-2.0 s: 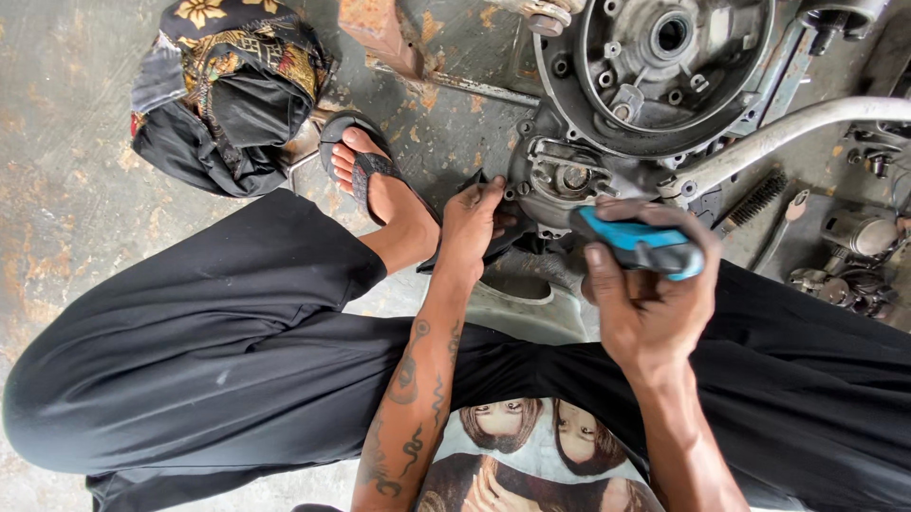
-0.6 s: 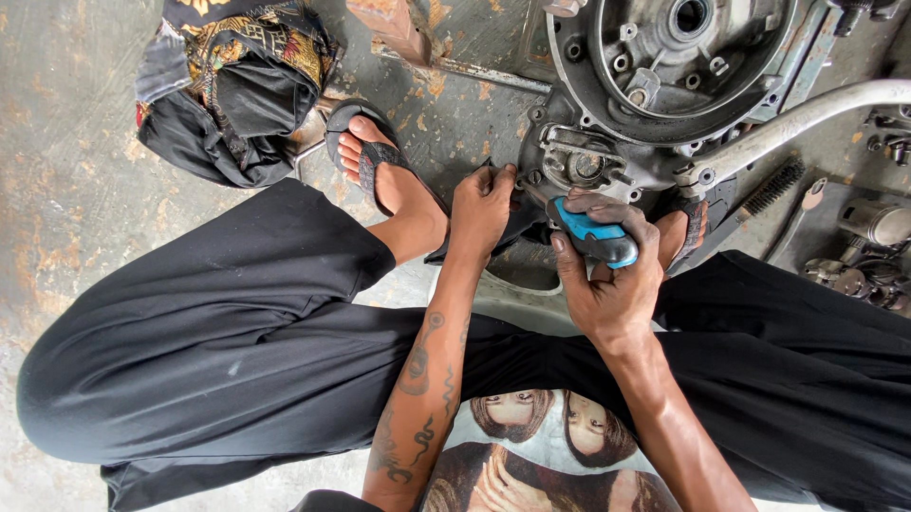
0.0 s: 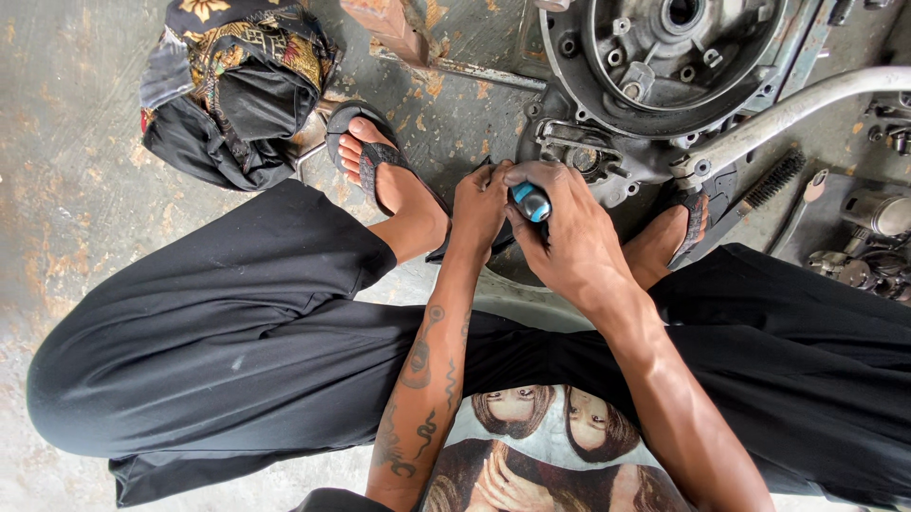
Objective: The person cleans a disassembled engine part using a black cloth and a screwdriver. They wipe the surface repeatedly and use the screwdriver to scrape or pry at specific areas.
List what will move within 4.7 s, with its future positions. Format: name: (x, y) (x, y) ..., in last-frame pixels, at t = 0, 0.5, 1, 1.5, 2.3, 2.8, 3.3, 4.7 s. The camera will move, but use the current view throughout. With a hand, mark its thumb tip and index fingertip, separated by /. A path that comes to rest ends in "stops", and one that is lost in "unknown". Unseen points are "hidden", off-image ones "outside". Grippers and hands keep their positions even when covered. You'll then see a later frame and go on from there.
blue and black screwdriver: (528, 199) (666, 225) (700, 233) (706, 236) (678, 135) (590, 116) (567, 109) (775, 193)
black cloth: (501, 235) (514, 220) stops
left hand: (508, 163)/(513, 165) (509, 165)/(511, 181) (512, 170)/(516, 169) (517, 161)/(514, 187) (495, 101)/(515, 107) (529, 99)/(531, 94) (517, 107)/(530, 103) (509, 104)/(519, 126)
right hand: (511, 212)/(514, 176) (648, 236)/(698, 208) (696, 248)/(749, 222) (702, 252)/(758, 230) (658, 148)/(716, 116) (571, 122)/(603, 89) (545, 126)/(560, 83) (787, 210)/(855, 188)

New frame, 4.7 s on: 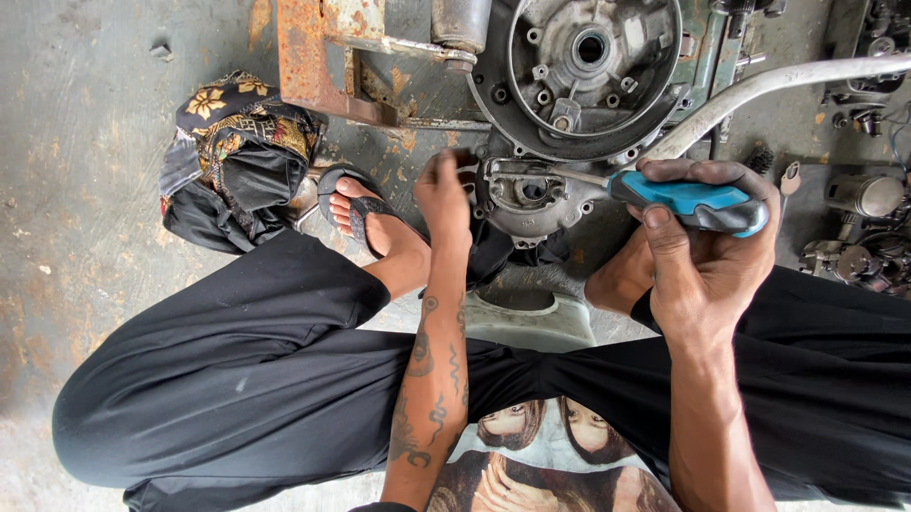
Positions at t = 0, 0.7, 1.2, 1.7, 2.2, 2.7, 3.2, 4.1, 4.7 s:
blue and black screwdriver: (643, 192) (671, 193) (713, 188) (672, 179) (711, 179) (676, 185) (675, 181) (661, 185) (673, 191)
black cloth: (491, 252) (491, 250) (467, 213) (422, 181) (482, 162) (464, 178) (458, 180) (447, 187) (467, 187)
left hand: (456, 148)/(471, 164) (470, 225)/(444, 224) (438, 189)/(440, 193) (520, 196)/(524, 171) (525, 184)/(510, 167) (503, 201)/(487, 171) (503, 161)/(498, 155) (493, 152)/(493, 140) (459, 167)/(466, 158)
right hand: (654, 205)/(705, 178) (683, 208)/(736, 181) (727, 204)/(784, 179) (690, 192)/(742, 165) (727, 197)/(777, 169) (693, 197)/(737, 167) (693, 193)/(738, 167) (684, 194)/(724, 168) (693, 199)/(733, 174)

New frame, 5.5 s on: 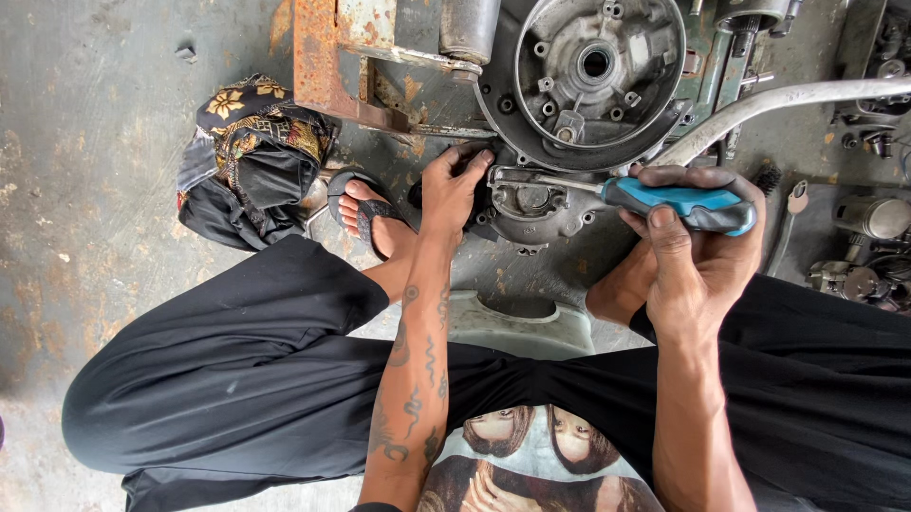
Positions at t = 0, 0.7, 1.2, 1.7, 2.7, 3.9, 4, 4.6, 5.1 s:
blue and black screwdriver: (635, 196) (602, 197) (579, 208) (587, 175) (581, 164) (578, 151) (576, 133) (530, 165) (571, 198)
left hand: (492, 150)/(492, 142) (481, 158)/(480, 157) (488, 158)/(489, 160) (490, 153)/(491, 156) (491, 156)/(494, 164) (490, 156)/(492, 166) (488, 157)/(492, 165) (413, 156)/(434, 159) (397, 155)/(425, 153)
right hand: (662, 208)/(701, 182) (609, 205)/(646, 187) (580, 214)/(609, 209) (608, 178)/(632, 166) (589, 171)/(612, 156) (576, 159)/(591, 137) (579, 143)/(590, 119) (545, 172)/(574, 167) (583, 206)/(617, 206)

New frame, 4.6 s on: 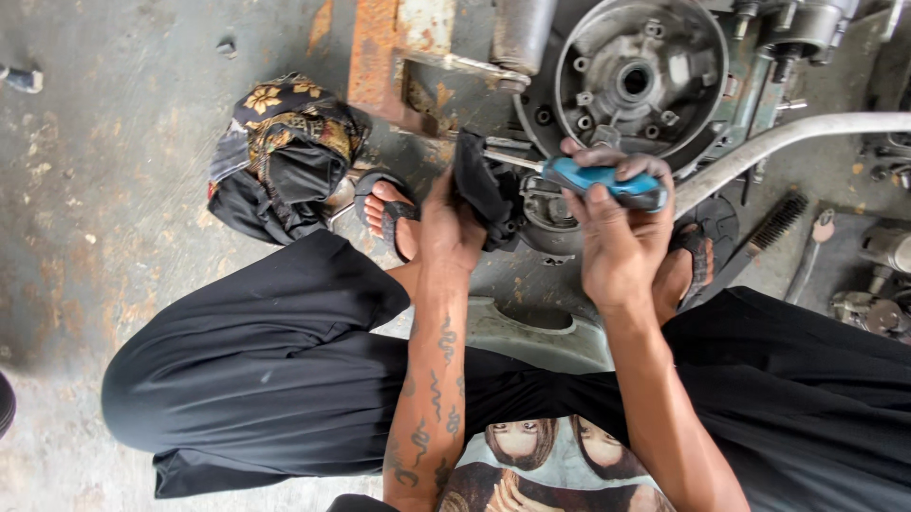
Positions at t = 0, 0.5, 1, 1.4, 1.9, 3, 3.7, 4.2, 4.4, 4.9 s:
blue and black screwdriver: (578, 174) (616, 209) (618, 221) (612, 206) (616, 185) (676, 237) (666, 228) (663, 231) (652, 236) (653, 222)
black cloth: (484, 188) (479, 186) (496, 175) (493, 171) (491, 172) (500, 188) (496, 177) stops
left hand: (451, 159)/(471, 164) (434, 157)/(460, 157) (519, 172)/(520, 166) (521, 169)/(521, 164) (520, 167)/(522, 163) (539, 167)/(536, 157) (536, 169)/(534, 158) (534, 167)/(534, 159) (531, 169)/(531, 161) (470, 163)/(477, 160)
right hand: (592, 181)/(622, 178) (628, 217)/(663, 219) (620, 223)/(648, 225) (614, 209)/(643, 211) (630, 181)/(657, 173) (674, 245)/(712, 246) (675, 227)/(710, 234) (669, 233)/(707, 244) (652, 240)/(694, 252) (658, 218)/(699, 224)

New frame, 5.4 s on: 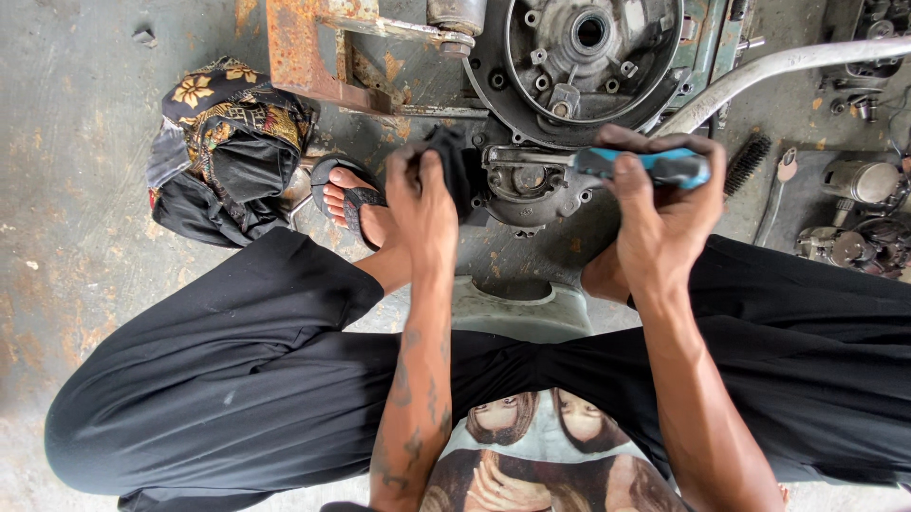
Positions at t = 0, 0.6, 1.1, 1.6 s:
blue and black screwdriver: (609, 164) (722, 178) (743, 181) (684, 195)
left hand: (425, 157)/(427, 155) (546, 223)/(540, 199) (524, 214)/(512, 206) (419, 169)/(425, 174)
right hand: (625, 153)/(662, 147) (784, 183)/(804, 182) (804, 189)/(819, 191) (714, 206)/(745, 197)

